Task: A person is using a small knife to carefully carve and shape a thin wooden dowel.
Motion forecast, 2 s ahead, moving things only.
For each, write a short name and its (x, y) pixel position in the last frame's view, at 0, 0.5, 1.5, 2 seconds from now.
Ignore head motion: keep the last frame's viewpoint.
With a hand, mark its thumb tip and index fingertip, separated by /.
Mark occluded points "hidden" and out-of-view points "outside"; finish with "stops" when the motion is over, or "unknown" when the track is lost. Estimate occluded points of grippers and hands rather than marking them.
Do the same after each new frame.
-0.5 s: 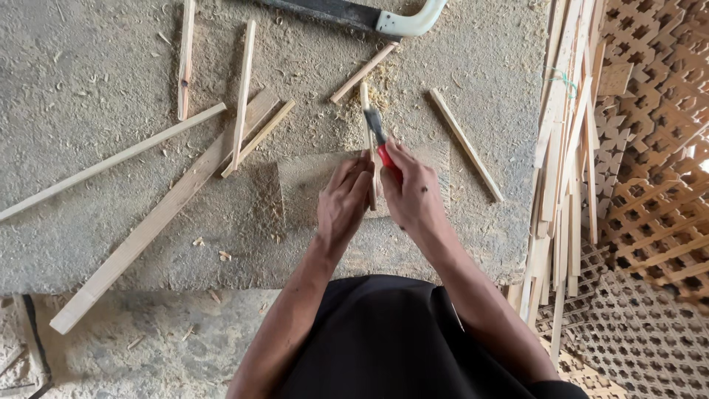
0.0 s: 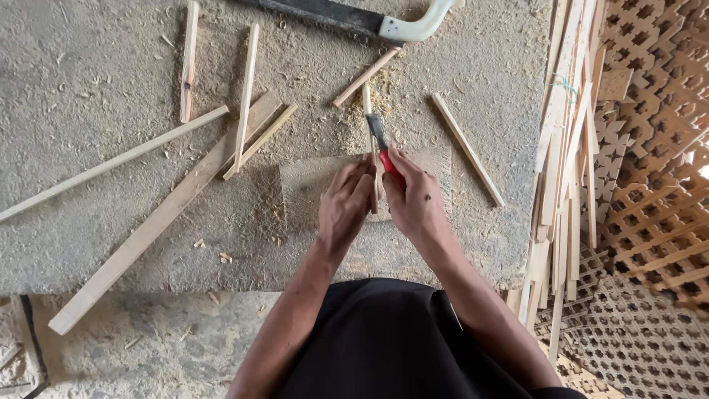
red-handled utility knife: (381, 144) (379, 137) (376, 115) (379, 136)
right hand: (389, 177)/(386, 154) (384, 167)/(382, 145) (381, 144)/(379, 124) (384, 165)/(382, 143)

